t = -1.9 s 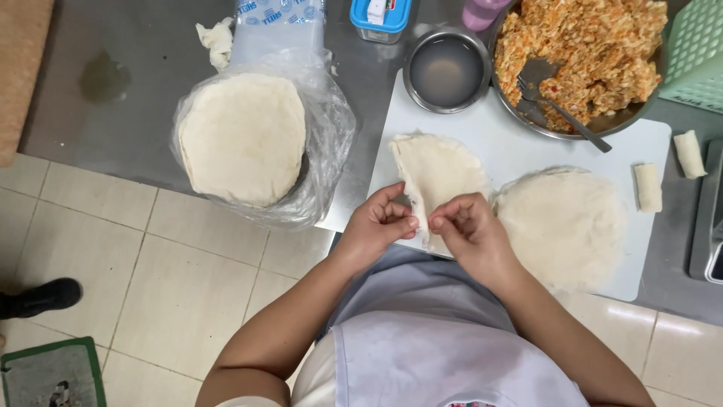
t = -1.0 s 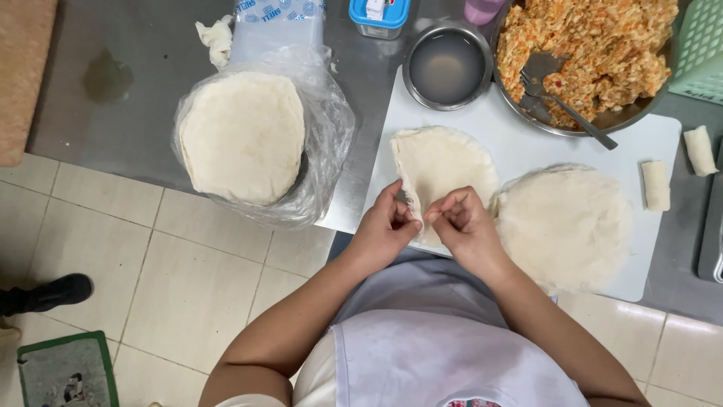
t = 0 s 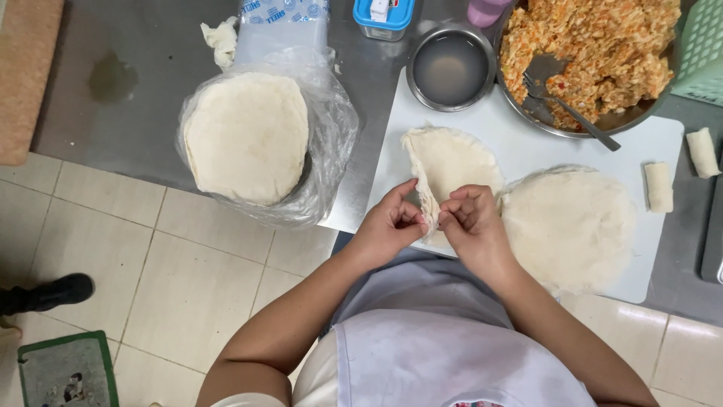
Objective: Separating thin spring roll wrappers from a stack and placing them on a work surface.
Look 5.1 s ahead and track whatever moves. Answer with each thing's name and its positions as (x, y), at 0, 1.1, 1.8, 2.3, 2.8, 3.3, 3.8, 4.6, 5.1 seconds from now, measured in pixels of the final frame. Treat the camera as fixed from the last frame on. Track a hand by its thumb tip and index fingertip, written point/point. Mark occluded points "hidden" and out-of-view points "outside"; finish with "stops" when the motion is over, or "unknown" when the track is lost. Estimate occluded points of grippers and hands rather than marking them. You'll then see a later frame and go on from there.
small stack of spring roll wrappers: (452, 179) (447, 186) (438, 199) (435, 201) (440, 188) (433, 197) (431, 205) (453, 207) (464, 192)
thin torn spring roll wrapper: hidden (431, 199) (438, 190) (437, 194) (442, 188) (443, 185) (443, 191) (472, 177) (543, 174)
left hand: (423, 230)/(415, 181) (399, 226)/(404, 192) (401, 208)/(406, 181) (408, 188)/(406, 174) (409, 181)/(408, 167) (419, 185)/(419, 167) (414, 182)/(415, 161) (426, 197)/(426, 169) (421, 210)/(424, 179)
right hand: (442, 216)/(455, 197) (430, 212)/(431, 201) (449, 192)/(449, 179) (434, 198)/(438, 191) (431, 222)/(433, 215) (430, 190)/(459, 152) (444, 173)/(453, 168) (480, 144)/(489, 143) (587, 123)/(599, 130)

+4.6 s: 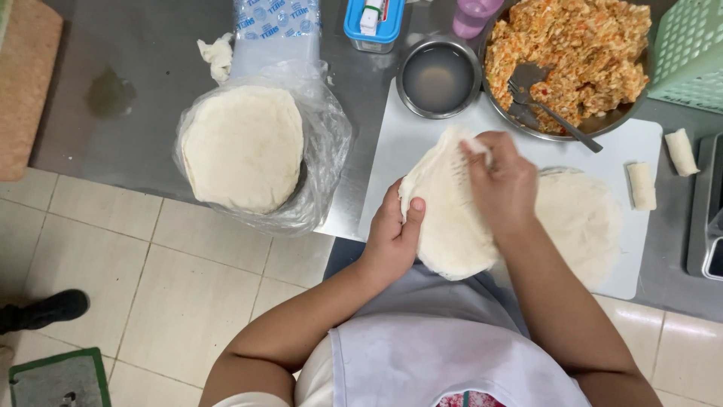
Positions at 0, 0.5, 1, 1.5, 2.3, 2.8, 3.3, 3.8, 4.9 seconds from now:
small stack of spring roll wrappers: (445, 209) (455, 194) (433, 185) (445, 215) (433, 197) (429, 193) stops
thin torn spring roll wrapper: (463, 181) (531, 176) (478, 174) (485, 165) (556, 232) (551, 230) (578, 265) (544, 232) (550, 229)
left hand: (418, 200)/(418, 174) (414, 213)/(416, 183) (411, 204)/(417, 171) (433, 223)/(441, 190) (405, 163)/(412, 155) (393, 177)/(385, 160) (392, 176)/(385, 160) (386, 221)/(374, 209) (390, 227)/(378, 211)
right hand: (470, 149)/(478, 148) (571, 126)/(582, 132) (476, 202)/(474, 195) (454, 166)/(483, 154) (610, 195)/(598, 207) (616, 201)/(618, 218) (651, 218)/(639, 231) (577, 201)/(574, 191) unknown

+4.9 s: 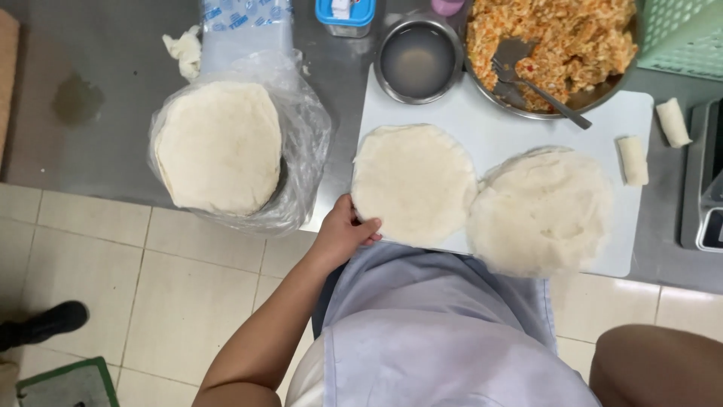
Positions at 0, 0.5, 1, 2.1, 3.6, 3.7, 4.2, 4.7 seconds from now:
thin torn spring roll wrapper: (540, 213) (540, 213) (540, 213) (599, 221) (538, 213) stops
left hand: (378, 220)/(366, 204) (468, 205)/(466, 171) (494, 199)/(513, 192) (530, 228)/(553, 185) (384, 223)/(379, 202) (384, 224)/(378, 201) (393, 226)/(385, 199) (400, 224)/(381, 193)

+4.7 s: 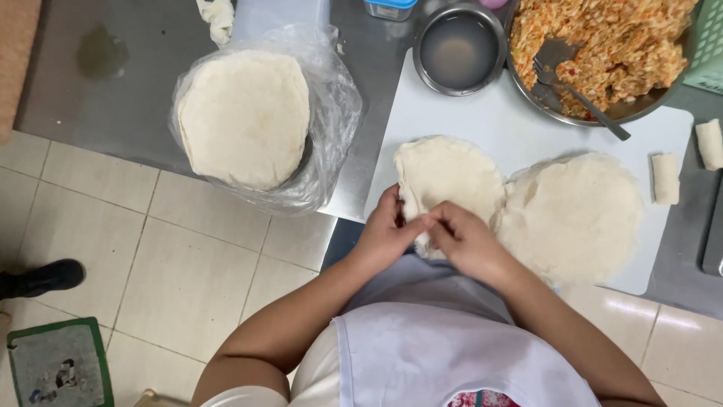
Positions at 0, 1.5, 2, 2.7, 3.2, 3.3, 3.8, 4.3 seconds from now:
small stack of spring roll wrappers: (448, 187) (439, 201) (437, 205) (433, 219) (431, 214) (426, 215) (432, 212) (481, 199)
thin spring roll wrapper: hidden (435, 197) (436, 201) (437, 212) (434, 209) (430, 209) (450, 200) (526, 156)
left hand: (424, 215)/(406, 183) (402, 203)/(402, 167) (409, 190)/(408, 170) (414, 190)/(420, 157) (422, 187)/(419, 159) (414, 172)/(418, 163) (400, 164)/(416, 174) (409, 182)/(424, 188)
right hand: (435, 220)/(431, 222) (424, 194)/(428, 187) (420, 190)/(422, 185) (431, 171)/(439, 162) (429, 178)/(435, 176) (434, 176)/(438, 173) (468, 160)/(470, 162) (573, 105)/(592, 114)

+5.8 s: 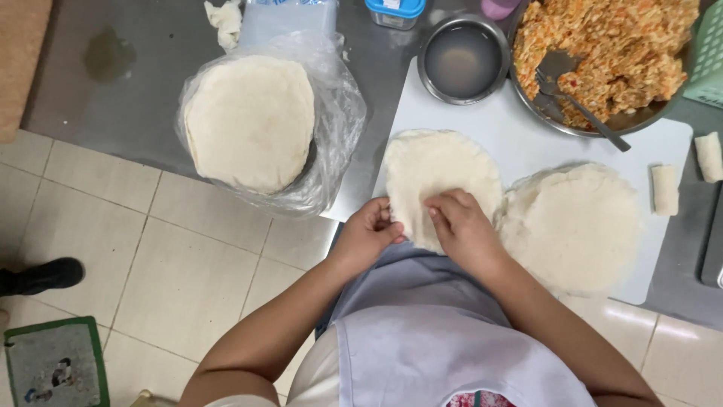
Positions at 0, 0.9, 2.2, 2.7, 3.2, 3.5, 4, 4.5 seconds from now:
small stack of spring roll wrappers: (442, 184) (446, 187) (442, 199) (443, 200) (441, 213) (434, 219) (448, 196) (406, 206)
thin spring roll wrapper: hidden hidden (436, 194) (441, 198) (443, 208) (441, 213) (486, 185) (600, 192)
left hand: (402, 225)/(401, 203) (419, 223)/(403, 201) (405, 197)/(401, 178) (417, 204)/(412, 182) (423, 203)/(419, 178) (417, 189)/(418, 171) (398, 181)/(396, 160) (406, 169)/(410, 157)
right hand: (431, 211)/(425, 205) (445, 214)/(454, 202) (452, 214)/(450, 190) (431, 199)/(431, 185) (432, 191)/(439, 182) (436, 187)/(447, 176) (507, 131)/(527, 136) (681, 158)/(680, 163)

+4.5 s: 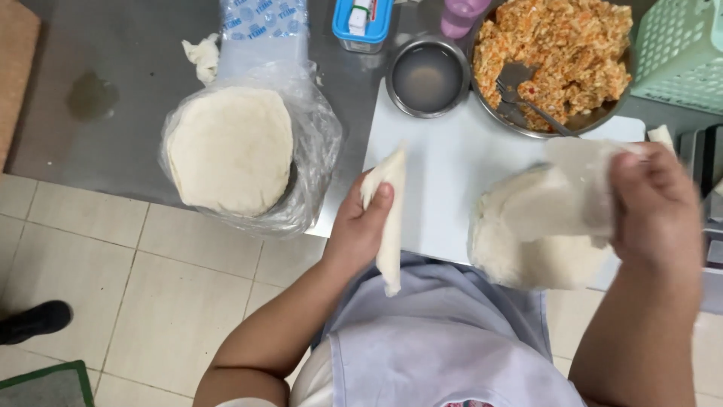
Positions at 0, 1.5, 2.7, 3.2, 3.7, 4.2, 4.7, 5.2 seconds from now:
small stack of spring roll wrappers: (387, 217) (434, 184) (433, 186) (431, 190) (430, 194) (431, 193) (430, 192) (425, 192)
thin spring roll wrapper: (565, 192) (546, 228) stops
left hand: (384, 182)/(388, 172) (410, 228)/(405, 207) (405, 229)/(395, 199) (400, 231)/(393, 201) (397, 227)/(385, 201) (397, 229)/(390, 200) (393, 227)/(388, 196) (390, 225)/(387, 194)
right hand: (634, 157)/(634, 162) (423, 222)/(433, 199) (419, 223)/(425, 210) (423, 216)/(429, 203) (417, 221)/(425, 209) (416, 222)/(426, 220) (425, 223)/(426, 216) (421, 225)/(425, 212)

